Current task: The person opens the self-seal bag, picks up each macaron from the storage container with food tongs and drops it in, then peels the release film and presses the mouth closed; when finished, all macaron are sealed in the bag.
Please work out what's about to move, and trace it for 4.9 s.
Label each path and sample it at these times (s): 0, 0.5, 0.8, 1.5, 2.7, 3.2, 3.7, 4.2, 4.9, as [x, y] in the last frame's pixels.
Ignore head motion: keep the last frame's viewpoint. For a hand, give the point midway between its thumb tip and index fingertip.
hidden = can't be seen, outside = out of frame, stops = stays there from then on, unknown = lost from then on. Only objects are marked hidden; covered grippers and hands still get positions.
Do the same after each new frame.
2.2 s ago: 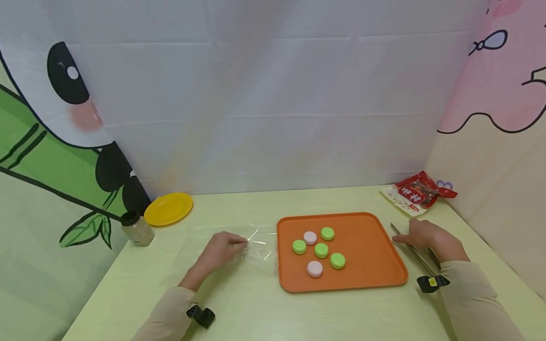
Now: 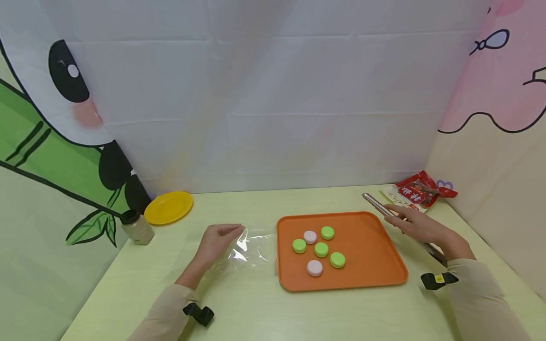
metal food tongs: [404, 226] [395, 229] [380, 230] [367, 235] [362, 226] [348, 227] [335, 231] [312, 236] [281, 234]
green macaron: [328, 233] [328, 233] [328, 233] [328, 233] [325, 218] [308, 220] [296, 224] [273, 235] [244, 240]
right hand: [376, 213] [373, 230] [367, 231] [359, 241] [353, 232] [340, 231] [327, 234] [304, 239] [274, 237]

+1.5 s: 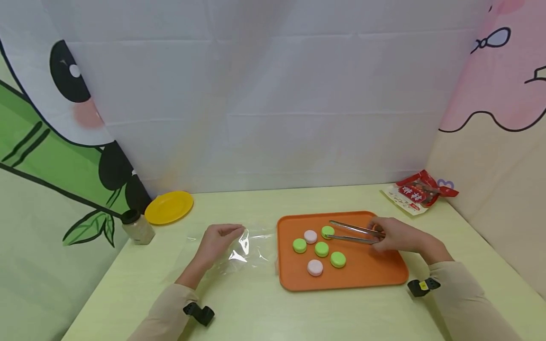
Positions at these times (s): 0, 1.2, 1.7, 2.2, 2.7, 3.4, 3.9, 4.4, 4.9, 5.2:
metal food tongs: [368, 235] [363, 226] [348, 227] [336, 231] [312, 235] [282, 234] [268, 235] [265, 235] [256, 238] [259, 237]
green macaron: [328, 232] [325, 217] [308, 219] [296, 224] [273, 235] [245, 239] [232, 245] [228, 247] hidden hidden
right hand: [360, 240] [354, 232] [340, 231] [327, 233] [304, 238] [275, 237] [263, 241] [258, 241] [252, 243] [258, 240]

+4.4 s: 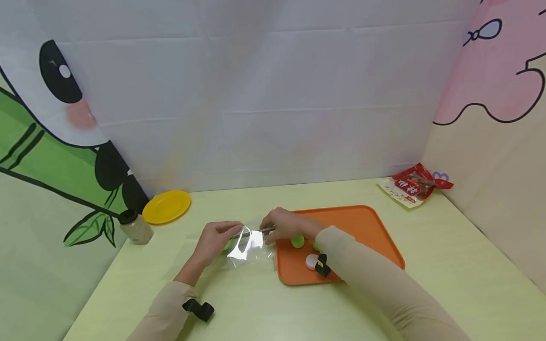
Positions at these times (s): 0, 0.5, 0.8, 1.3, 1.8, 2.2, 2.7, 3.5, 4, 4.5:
metal food tongs: [262, 232] [253, 235] [256, 235] [312, 223] [383, 215] [394, 228] [380, 244] [369, 229] [338, 224] [311, 231]
green macaron: [335, 253] [335, 253] [335, 253] [335, 253] [335, 253] [335, 253] [335, 253] [324, 229] [292, 222] [268, 236]
right hand: [256, 238] [250, 240] [255, 237] [307, 225] [375, 222] [392, 233] [379, 245] [369, 230] [335, 224] [308, 234]

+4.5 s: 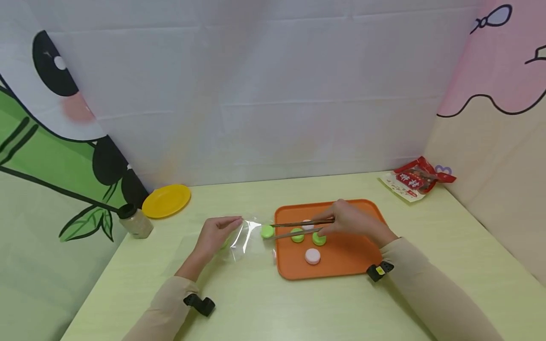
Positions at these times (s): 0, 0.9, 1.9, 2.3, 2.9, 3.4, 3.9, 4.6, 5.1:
metal food tongs: [311, 226] [275, 226] [342, 209] [349, 220] [364, 228] [363, 229] [354, 223] [335, 216] [307, 224]
green macaron: [267, 231] [234, 235] [238, 238] stops
green macaron: [319, 239] [319, 239] [319, 239] [319, 239] [319, 239] [319, 237] [312, 229] [293, 223] [267, 234]
right hand: [307, 229] [273, 228] [338, 207] [348, 220] [363, 228] [360, 228] [353, 222] [335, 214] [307, 223]

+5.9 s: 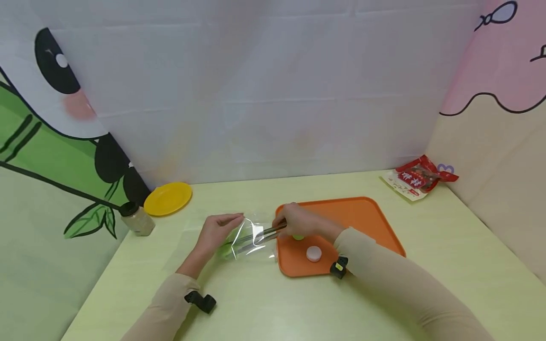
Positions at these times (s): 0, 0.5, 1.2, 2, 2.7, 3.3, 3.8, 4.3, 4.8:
metal food tongs: [266, 234] [257, 236] [246, 242] [296, 228] [347, 217] [349, 221] [348, 219] [320, 217] [291, 218]
green macaron: [226, 249] [219, 253] [215, 257] [211, 260] stops
pink macaron: [309, 224] [309, 224] [309, 224] [309, 224] [309, 224] [309, 223] [308, 219] [280, 221] [252, 225]
right hand: [269, 235] [258, 238] [248, 239] [296, 228] [346, 216] [347, 221] [347, 219] [321, 215] [292, 218]

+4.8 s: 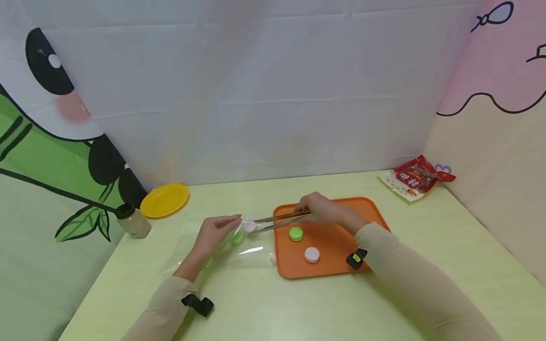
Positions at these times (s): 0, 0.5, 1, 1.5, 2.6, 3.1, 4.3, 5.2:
metal food tongs: [288, 220] [273, 221] [261, 222] [256, 225] [249, 223] [263, 223] [335, 225] [336, 224]
pink macaron: [249, 226] [236, 229] hidden hidden hidden hidden hidden hidden
right hand: [289, 219] [272, 222] [265, 223] [259, 227] [251, 225] [264, 224] [336, 223] [335, 223]

